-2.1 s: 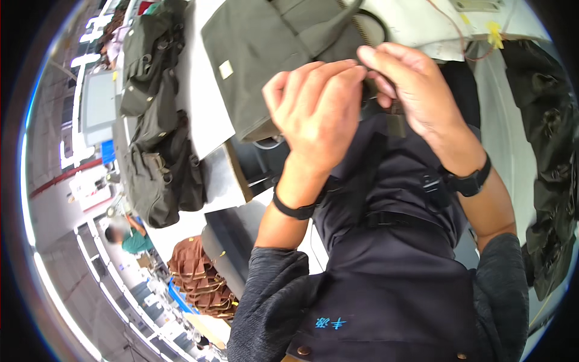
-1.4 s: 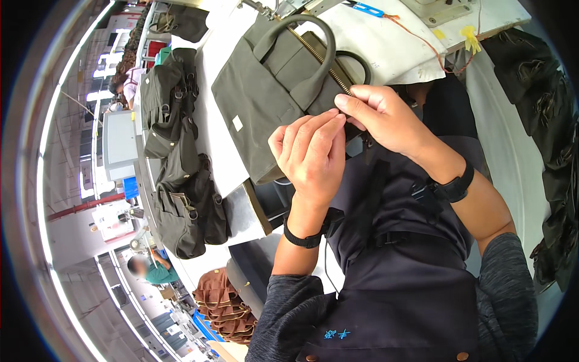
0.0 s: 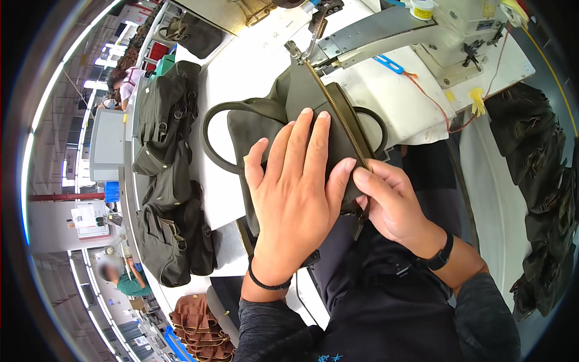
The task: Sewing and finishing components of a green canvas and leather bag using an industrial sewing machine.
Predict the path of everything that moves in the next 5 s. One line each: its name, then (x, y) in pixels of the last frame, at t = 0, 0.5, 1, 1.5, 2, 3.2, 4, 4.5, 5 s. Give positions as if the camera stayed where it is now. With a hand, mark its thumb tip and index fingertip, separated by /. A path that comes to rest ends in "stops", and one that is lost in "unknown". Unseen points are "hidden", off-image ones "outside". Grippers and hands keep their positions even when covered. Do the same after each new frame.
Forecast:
green canvas bag with zipper and handles: (299, 136) (286, 121) (274, 115) (272, 108) (272, 104) (263, 101) (262, 91) (258, 92) (251, 85)
left hand: (340, 159)/(323, 119) (337, 137)/(320, 99) (329, 107)/(311, 78) (324, 112)/(312, 82) (320, 119)/(317, 89) (322, 121)/(312, 76) (308, 98)/(307, 85) (306, 94)/(307, 87) (300, 82)/(300, 73)
right hand: (360, 169)/(363, 188) (355, 152)/(347, 170) (345, 127)/(334, 140) (339, 116)/(326, 124) (338, 113)/(327, 120) (321, 87)/(321, 106) (320, 81)/(319, 97) (322, 80)/(314, 91) (315, 71)/(310, 83)

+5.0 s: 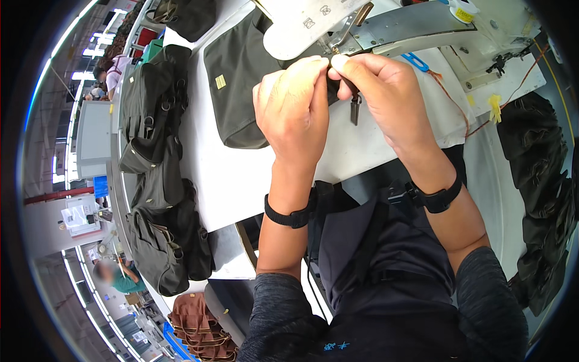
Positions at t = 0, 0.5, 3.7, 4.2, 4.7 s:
left hand: (320, 73)/(323, 63) (316, 66)/(319, 58) (313, 61)/(317, 57) (312, 59)/(313, 55) (314, 71)/(314, 63)
right hand: (341, 63)/(331, 76) (349, 68)/(364, 87) unknown

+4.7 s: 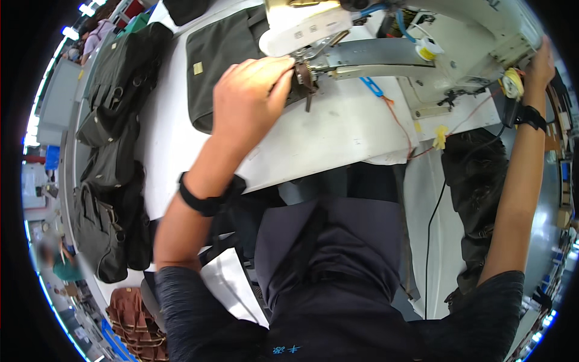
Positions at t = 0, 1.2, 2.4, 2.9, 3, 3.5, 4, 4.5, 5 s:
green canvas bag with zipper and handles: (237, 62) (253, 132) (271, 145) (285, 149) (287, 149) (284, 140) (296, 135) (291, 135) (289, 131)
left hand: (285, 73)/(288, 65) (293, 60)/(294, 76) (283, 76)/(283, 80) (295, 83)/(288, 74) (296, 84)/(293, 70) (292, 73)/(285, 64) (310, 75)/(296, 53) (293, 73)/(295, 66) (283, 66)/(312, 58)

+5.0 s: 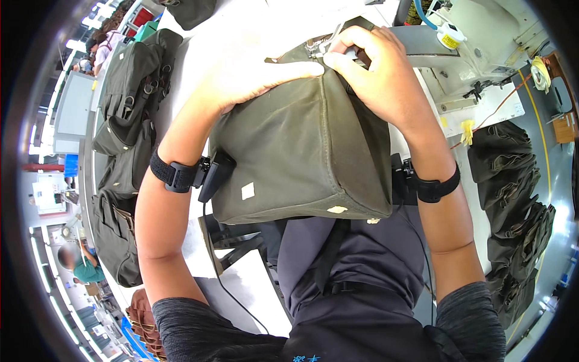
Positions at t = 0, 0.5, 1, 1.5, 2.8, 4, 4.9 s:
green canvas bag with zipper and handles: (306, 136) (299, 135) (304, 134) (309, 139) (294, 128) (251, 87) (275, 72)
left hand: (294, 67)/(324, 56) (290, 67)/(309, 46) (309, 66)/(326, 36) (306, 78)/(325, 59) (279, 152)/(278, 84) (289, 116)/(306, 74) (280, 90)/(281, 65)
right hand: (331, 59)/(342, 56) (330, 53)/(334, 53) (352, 49)/(348, 36) (354, 91)/(343, 90) (343, 108)/(331, 83) (320, 114)/(317, 117) (350, 89)/(336, 114)

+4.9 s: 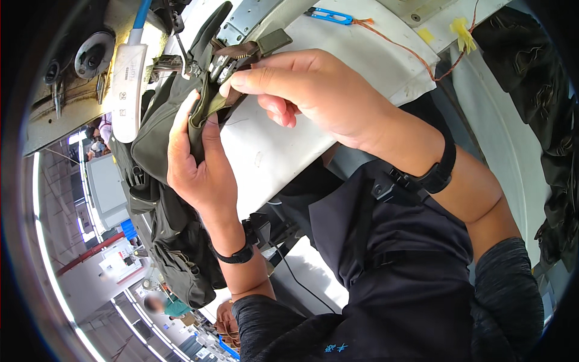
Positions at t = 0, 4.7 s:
left hand: (206, 115)/(192, 96) (230, 106)/(210, 80)

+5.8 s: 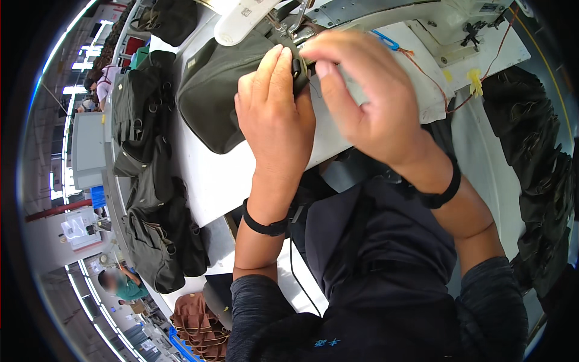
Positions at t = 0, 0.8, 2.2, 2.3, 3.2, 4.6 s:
left hand: (295, 85)/(288, 51) (315, 91)/(288, 55) (306, 78)/(283, 53) (304, 74)/(284, 54) (290, 59)/(284, 58) (277, 54)/(268, 48)
right hand: (325, 64)/(314, 52) (308, 57)/(291, 55) (319, 66)/(302, 60) (320, 66)/(303, 60) (310, 56)/(301, 59) (312, 58)/(306, 56)

